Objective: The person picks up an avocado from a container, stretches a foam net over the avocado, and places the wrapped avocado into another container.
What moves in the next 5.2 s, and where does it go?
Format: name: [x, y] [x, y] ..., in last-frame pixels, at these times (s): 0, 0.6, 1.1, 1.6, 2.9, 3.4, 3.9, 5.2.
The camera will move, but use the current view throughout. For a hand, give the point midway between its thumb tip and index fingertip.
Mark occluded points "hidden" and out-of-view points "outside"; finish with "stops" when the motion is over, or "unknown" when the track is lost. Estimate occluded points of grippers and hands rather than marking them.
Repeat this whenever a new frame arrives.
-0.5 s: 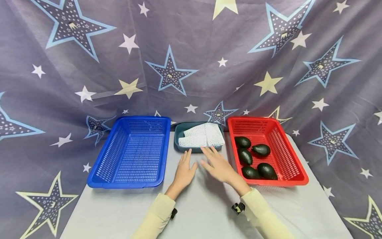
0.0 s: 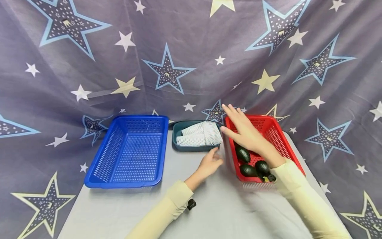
dark green avocado: [263, 168] [263, 168] [263, 168] [263, 168] [265, 170] [265, 170] [266, 169] [246, 122]
left hand: [215, 153] [230, 159] [232, 162] [232, 161] [232, 163] [232, 163] [232, 163] [227, 155]
right hand: [217, 118] [240, 134] [247, 148] [252, 160] [252, 170] [253, 171] [255, 167] [240, 119]

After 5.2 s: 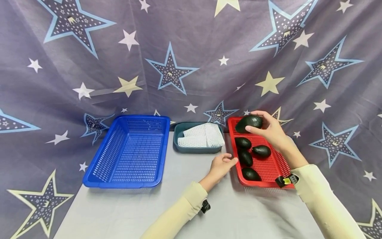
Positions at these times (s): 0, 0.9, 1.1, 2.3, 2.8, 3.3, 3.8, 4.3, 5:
dark green avocado: [249, 123] [219, 135] [213, 139] [204, 150] [204, 154] [202, 159] [201, 161] stops
left hand: [229, 157] [204, 134] [200, 137] [194, 146] [194, 150] [193, 154] [193, 156] stops
right hand: [243, 121] [215, 132] [209, 136] [203, 147] [203, 151] [201, 155] [200, 157] stops

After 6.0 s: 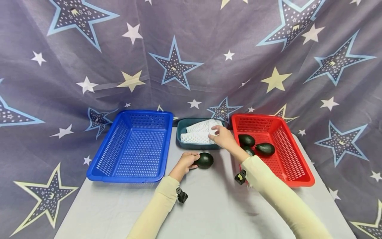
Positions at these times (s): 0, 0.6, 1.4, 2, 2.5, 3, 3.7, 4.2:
dark green avocado: [204, 160] [204, 161] [203, 161] [202, 161] [200, 168] [198, 177] [202, 168] [202, 166]
white foam net sleeve: [215, 129] [214, 129] [216, 129] [220, 123] [214, 124] [212, 132] stops
left hand: [195, 155] [195, 155] [195, 156] [195, 155] [195, 140] [200, 175] [199, 168] [201, 165]
right hand: [205, 132] [210, 130] [216, 135] [221, 126] [215, 131] [213, 138] stops

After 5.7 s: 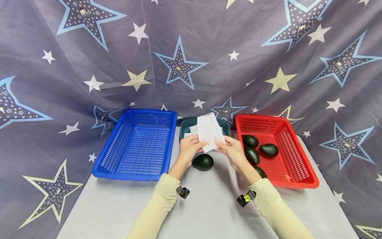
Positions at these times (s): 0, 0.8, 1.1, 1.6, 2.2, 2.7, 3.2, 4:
white foam net sleeve: [209, 131] [205, 138] [215, 144] [211, 148] [214, 146] [213, 151] [212, 155] [210, 158]
left hand: [201, 140] [206, 144] [206, 143] [202, 144] [203, 144] [204, 149] [200, 150] [198, 152]
right hand: [211, 140] [209, 138] [207, 142] [207, 143] [209, 143] [208, 148] [213, 152] [213, 159]

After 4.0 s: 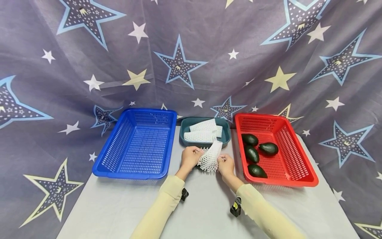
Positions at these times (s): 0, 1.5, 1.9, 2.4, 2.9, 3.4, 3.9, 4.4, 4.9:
dark green avocado: [204, 163] [205, 162] [203, 163] [203, 164] [202, 163] [202, 163] [203, 159] [205, 152] [209, 145]
white foam net sleeve: [209, 157] [205, 158] [203, 159] [204, 159] [203, 159] [203, 159] [203, 156] [205, 149] [209, 142]
left hand: [198, 152] [192, 157] [190, 158] [191, 157] [189, 157] [189, 155] [191, 153] [198, 152] [201, 146]
right hand: [213, 158] [209, 156] [206, 158] [207, 160] [206, 159] [206, 159] [203, 159] [203, 152] [206, 146]

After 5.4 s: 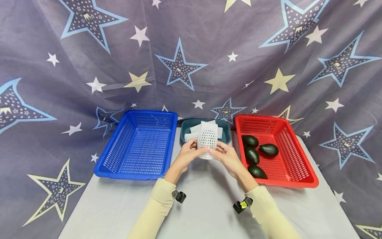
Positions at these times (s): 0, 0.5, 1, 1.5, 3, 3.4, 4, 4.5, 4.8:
dark green avocado: [207, 142] [203, 134] [177, 119] [152, 123] [139, 142] [138, 141] [138, 141] stops
white foam net sleeve: [208, 140] [203, 132] [178, 116] [153, 122] [140, 140] [139, 140] stops
dark green avocado: [269, 150] [269, 150] [269, 150] [269, 150] [266, 149] [266, 150] [266, 149] [266, 133] [256, 124]
left hand: [200, 143] [198, 136] [173, 120] [149, 125] [133, 143] [130, 142] [131, 139] [133, 126] [154, 117]
right hand: [206, 145] [201, 138] [219, 117] [240, 130] [261, 149] [263, 150] [263, 151] [260, 135] [248, 125]

